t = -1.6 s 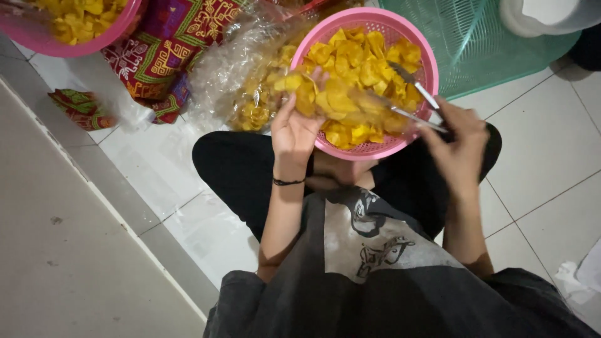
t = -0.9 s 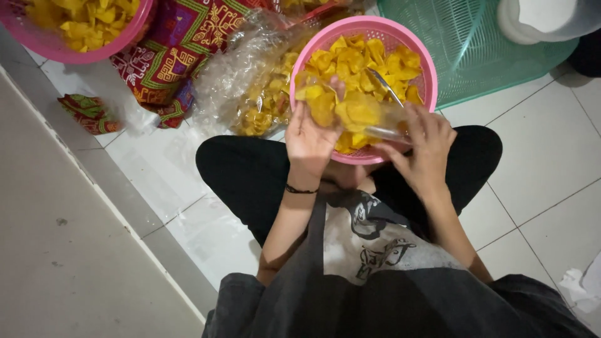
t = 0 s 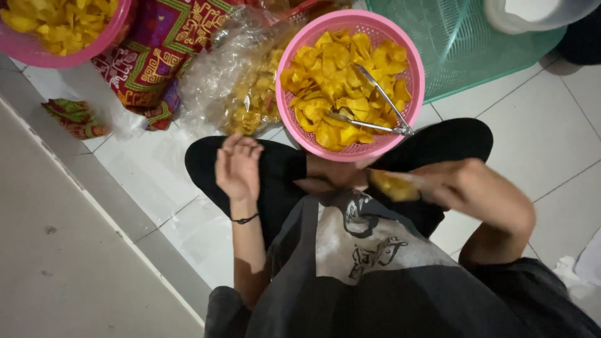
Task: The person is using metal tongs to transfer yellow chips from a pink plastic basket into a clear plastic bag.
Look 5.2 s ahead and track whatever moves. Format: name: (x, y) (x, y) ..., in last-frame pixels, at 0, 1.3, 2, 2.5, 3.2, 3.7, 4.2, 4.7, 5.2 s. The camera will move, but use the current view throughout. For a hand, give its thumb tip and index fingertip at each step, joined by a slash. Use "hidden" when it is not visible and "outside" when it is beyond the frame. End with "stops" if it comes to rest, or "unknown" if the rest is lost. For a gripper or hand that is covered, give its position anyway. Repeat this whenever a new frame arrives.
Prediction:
clear plastic bag of chips: (396, 185) outside stops
left hand: (220, 150)/(237, 134) (216, 212)/(205, 199) (219, 210)/(216, 206) (212, 198)/(207, 205) (204, 203)/(204, 201) (193, 194)/(178, 196) (187, 186)/(187, 189) (176, 188)/(164, 191) (187, 209)/(187, 204)
right hand: (430, 192)/(411, 184) outside (407, 13)/(401, 17) (461, 83)/(447, 84) (462, 94)/(450, 90) stops

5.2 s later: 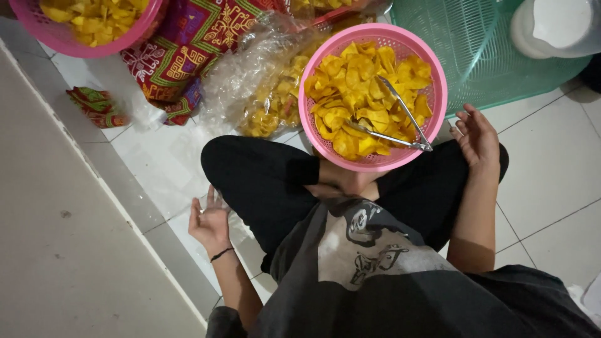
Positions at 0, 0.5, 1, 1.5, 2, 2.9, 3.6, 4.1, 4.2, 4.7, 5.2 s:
empty clear plastic bag: hidden hidden (229, 220) (163, 211) (205, 104) (322, 100) (338, 99) (325, 99) (319, 96) (318, 88) (322, 99)
left hand: (195, 206)/(196, 201) (210, 207)/(217, 198) (226, 223)/(212, 203) (163, 224)/(143, 233) (260, 150)/(255, 122) (319, 134)/(337, 89) (303, 88)/(311, 58) (301, 90)/(307, 62) (303, 90)/(308, 61) (331, 114)/(296, 64) (324, 113)/(286, 73)
right hand: (478, 111)/(467, 105) (477, 112)/(466, 105) (475, 113)/(464, 106) (489, 110)/(482, 102) (509, 113)/(505, 96) (357, 160)/(353, 143) (392, 144)/(389, 129) (381, 134)/(396, 99) (377, 133)/(395, 97) (374, 143)/(382, 102) (360, 137)/(412, 97)

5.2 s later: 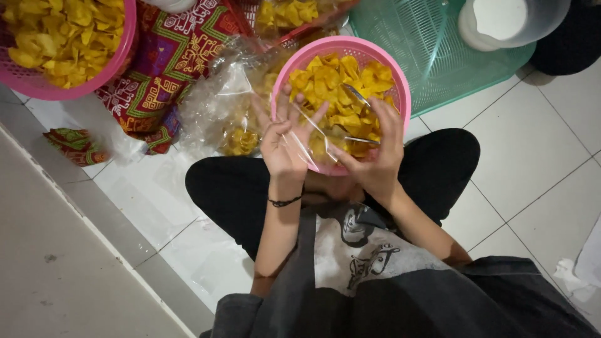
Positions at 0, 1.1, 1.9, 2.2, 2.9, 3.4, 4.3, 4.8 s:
metal tongs: (366, 118) (366, 118) (366, 118) (366, 118) (366, 126) (418, 105) (423, 113) (395, 140)
empty clear plastic bag: (286, 115) (294, 125) (292, 128) (287, 128) (257, 118) (253, 120) (268, 115) (277, 119)
left hand: (292, 127)/(251, 92) (276, 118)/(251, 91) (284, 123)/(258, 87) (289, 124)/(268, 88) (245, 124)/(233, 105) (240, 128)/(225, 110) (245, 119)/(239, 113) (254, 117)/(239, 106)
right hand: (327, 146)/(368, 104) (340, 163)/(336, 153) (343, 177)/(323, 152) (339, 177)/(319, 154) (363, 153)/(378, 109) (423, 122)/(435, 100) (450, 121)/(456, 111) (452, 136)/(434, 141)

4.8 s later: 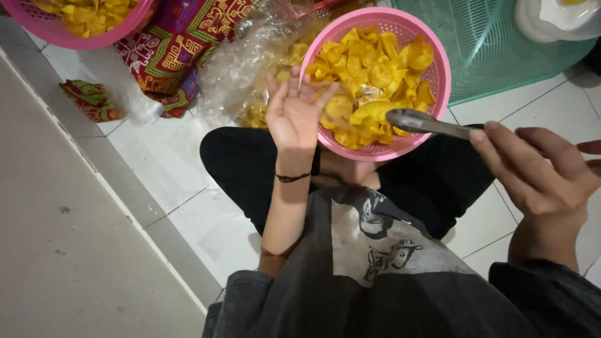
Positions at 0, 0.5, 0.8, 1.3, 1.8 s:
metal tongs: (437, 126) (437, 114) (422, 120) (420, 121) (425, 115)
large yellow chip: (373, 112) (373, 100) (363, 109) (362, 107) (371, 100)
right hand: (501, 128)/(480, 131) (493, 122)/(475, 126) (464, 126)/(458, 132) stops

